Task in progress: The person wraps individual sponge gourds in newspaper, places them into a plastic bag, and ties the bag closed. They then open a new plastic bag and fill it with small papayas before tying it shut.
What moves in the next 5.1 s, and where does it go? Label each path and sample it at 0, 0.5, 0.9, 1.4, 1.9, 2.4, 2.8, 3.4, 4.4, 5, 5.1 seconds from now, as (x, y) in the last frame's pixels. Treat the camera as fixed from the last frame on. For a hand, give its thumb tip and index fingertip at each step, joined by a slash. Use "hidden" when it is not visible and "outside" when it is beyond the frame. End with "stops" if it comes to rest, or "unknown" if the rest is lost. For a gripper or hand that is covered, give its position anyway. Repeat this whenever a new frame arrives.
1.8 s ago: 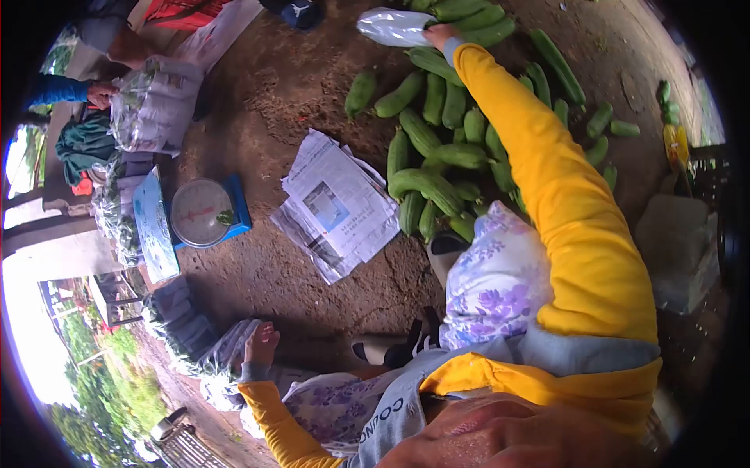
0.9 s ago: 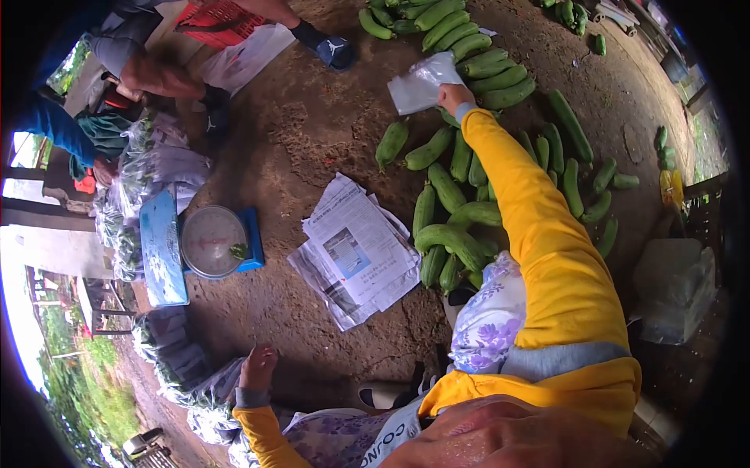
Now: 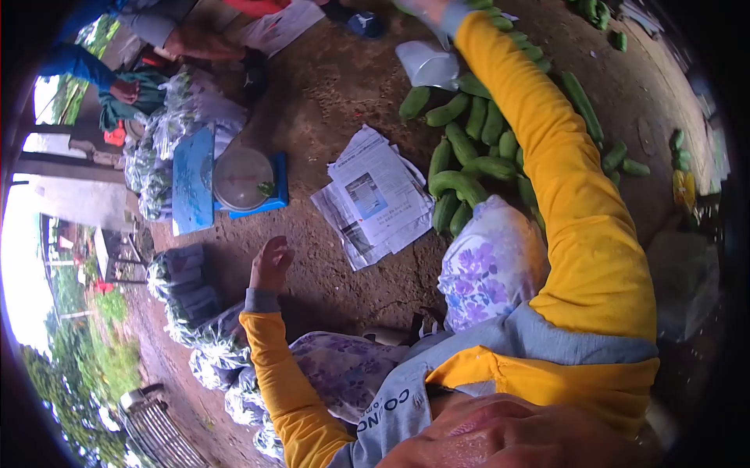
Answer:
clear plastic bag: (431, 26) (315, 247) (326, 258) (323, 262) (365, 270) (312, 245) (304, 235) (302, 241) (271, 245) (286, 270) (285, 269)
left hand: (292, 256)/(280, 238) (252, 243)/(250, 230) (279, 256)/(266, 238) (278, 274)/(268, 242) (307, 272)/(298, 250) (254, 254)/(246, 246) (221, 257)/(219, 240) (213, 256)/(216, 252) (192, 280)/(189, 282) (207, 262)/(203, 264) (207, 261)/(204, 260)
right hand: outside (270, 217)/(269, 207) (262, 178)/(265, 174) (251, 179)/(253, 174) (312, 263)/(284, 261) (355, 162)/(350, 141) (345, 135)/(347, 123) (342, 137)/(346, 125) (338, 147)/(342, 126) (292, 228)/(285, 217) (290, 222)/(287, 214)

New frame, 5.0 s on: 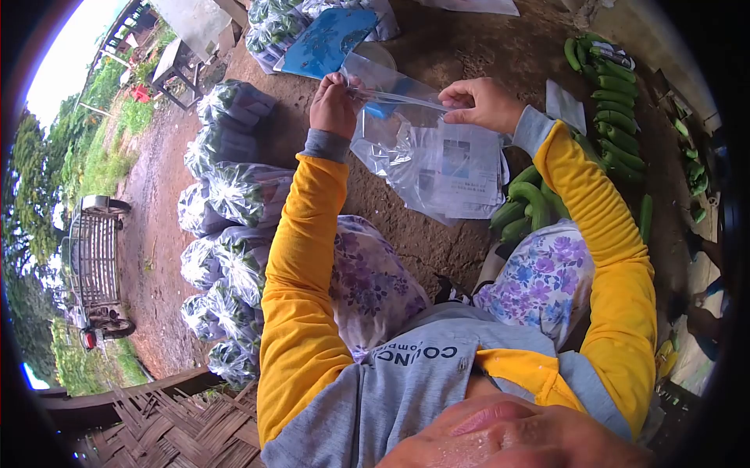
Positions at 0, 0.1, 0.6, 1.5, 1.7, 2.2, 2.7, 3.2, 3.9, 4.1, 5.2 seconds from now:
clear plastic bag: (410, 140) (408, 139) (414, 121) (439, 136) (433, 137) (437, 111) (419, 99) (399, 115) (423, 109) (442, 112) (442, 124)
left hand: (340, 83)/(338, 80) (341, 82)/(340, 78) (429, 102)/(433, 112) (388, 85)/(394, 96) (420, 127)/(409, 107) (354, 135)/(364, 124) (323, 106)/(343, 108) (307, 107)/(314, 97) (343, 132)/(353, 127) (365, 147)/(363, 143) (375, 172)/(374, 172)
right hand: (451, 112)/(447, 102) (450, 108)/(448, 102) (428, 103)/(432, 104) (451, 105)/(448, 68) (450, 89)/(444, 85) (508, 80)/(503, 80) (514, 78)/(509, 79) (492, 110)/(491, 103) (508, 76)/(506, 77) (524, 63)/(517, 63) (511, 73)/(506, 72)

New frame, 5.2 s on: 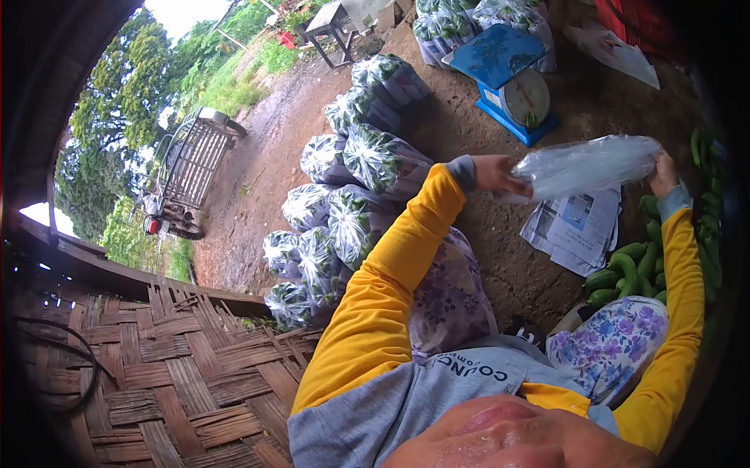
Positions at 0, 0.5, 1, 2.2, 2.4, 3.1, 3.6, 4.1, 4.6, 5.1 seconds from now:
clear plastic bag: (586, 167) (551, 146) (582, 148) (562, 149) (571, 116) (563, 141) (553, 133) (562, 131) (555, 159) (519, 159)
left hand: (525, 184)/(522, 185) (485, 111)/(496, 109) (501, 141)/(500, 141) (494, 144)/(499, 131) (494, 113)/(496, 101) (502, 129)/(502, 122) (478, 132)/(482, 121) (484, 141)/(497, 136) (484, 158)/(493, 153) (455, 149)/(456, 142)
right hand: (647, 145)/(644, 142) (624, 181)/(623, 176) (657, 144)/(650, 130) (630, 170)/(628, 162) (646, 136)/(650, 122) (624, 162)/(622, 155) (633, 147)/(623, 142) (640, 154)/(630, 146) (623, 175)/(618, 178) (579, 165)/(571, 153)

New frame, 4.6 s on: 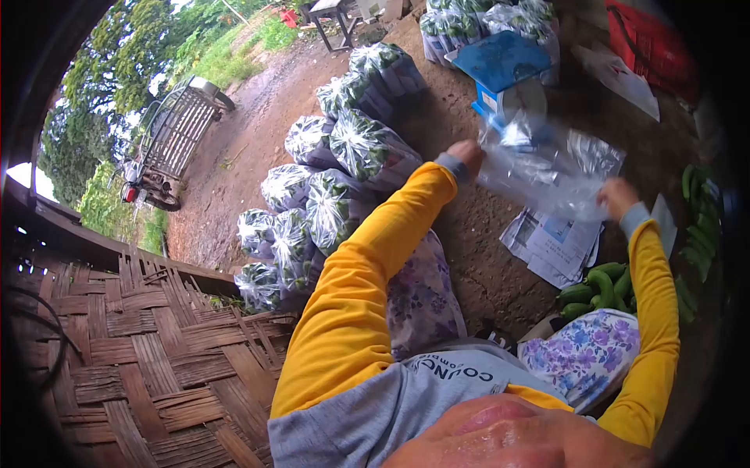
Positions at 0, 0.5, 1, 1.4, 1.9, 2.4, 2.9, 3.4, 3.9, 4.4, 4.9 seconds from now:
clear plastic bag: (545, 170) (508, 165) (472, 169) (485, 175) stops
hook-shaped green sponge gourd: (601, 283) (601, 283) (601, 283) (601, 283) (601, 283) (601, 283) (603, 288) (584, 432) (537, 467) (563, 465) (563, 465)
short green sponge gourd: hidden hidden hidden hidden hidden (618, 316) (618, 316) (618, 316) (618, 316) (618, 316) (604, 398)
left hand: (476, 158)/(485, 155) (447, 145)/(449, 139) (427, 210)/(437, 186) (467, 181)/(469, 156) (467, 177)/(473, 160) (434, 183)/(443, 174) (481, 210)/(487, 195) (495, 231)/(503, 218) (481, 222)/(491, 215) (516, 244)/(527, 236) (519, 236)/(517, 245)
right hand: (612, 195)/(608, 197) (570, 180)/(563, 167) (560, 222)/(552, 205) (612, 212)/(610, 199) (647, 295)/(647, 286) (643, 393)/(646, 388) (599, 305)/(619, 302) (572, 433)/(569, 437) outside/(528, 464) (623, 368)/(638, 362) (591, 417)/(606, 415)

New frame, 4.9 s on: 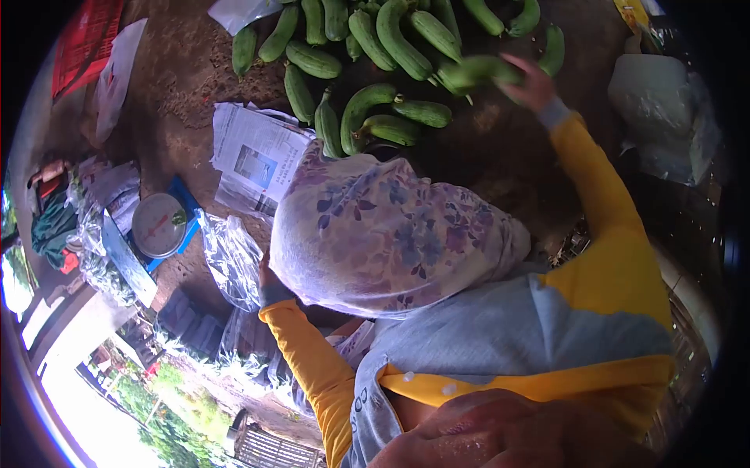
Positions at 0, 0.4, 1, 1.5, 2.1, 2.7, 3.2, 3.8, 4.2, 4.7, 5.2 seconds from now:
short green sponge gourd: (480, 73) (605, 156) (600, 169) (600, 169) hidden hidden hidden hidden hidden hidden hidden
curved green sponge gourd: (394, 37) (394, 37) (390, 26) (563, 91) hidden hidden hidden hidden hidden hidden hidden
long bent green sponge gourd: (357, 109) (357, 109) (357, 109) (357, 109) (357, 109) (357, 109) (361, 100) (607, 138) hidden hidden hidden
ridged green sponge gourd: (327, 125) (327, 125) (327, 125) (327, 125) (327, 125) (327, 125) (327, 125) (327, 125) (327, 125) (349, 106) (378, 88)
left hand: (270, 252)/(282, 241) (282, 252)/(284, 245) (304, 275)/(297, 265) unknown
right hand: (510, 85)/(511, 59) (599, 152)/(601, 157) (390, 60)/(408, 48) (547, 116)/(562, 106) (442, 42)/(446, 20) (371, 88)/(354, 77) (387, 99)/(393, 86) (600, 142)/(616, 142) (352, 100)/(333, 93) (369, 102)/(359, 83) (344, 4)/outside

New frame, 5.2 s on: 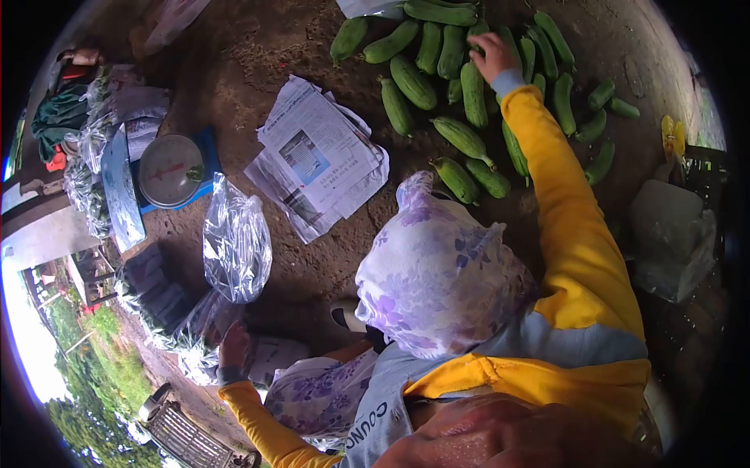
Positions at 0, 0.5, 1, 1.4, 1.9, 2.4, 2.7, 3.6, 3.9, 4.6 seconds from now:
small green sponge gourd: (478, 28) (478, 28) (496, 32) (615, 210) hidden hidden hidden hidden hidden hidden
pale tapered sponge gourd: (515, 108) (515, 108) (515, 108) (515, 108) (515, 108) (516, 101) (556, 136) (548, 152) stops
thick green sponge gourd: (473, 94) (467, 100) (465, 99) (465, 99) (465, 99) (465, 99) (465, 99) (465, 99) (459, 91) (459, 99)
right hand: (472, 51)/(475, 39) (458, 64)/(466, 52) (495, 36)/(504, 32) (603, 220)/(621, 207) (601, 191)/(611, 180) (521, 117)/(534, 102) (560, 139)/(557, 134) (483, 98)/(494, 86) (456, 110)/(473, 92) (454, 108)/(457, 88)

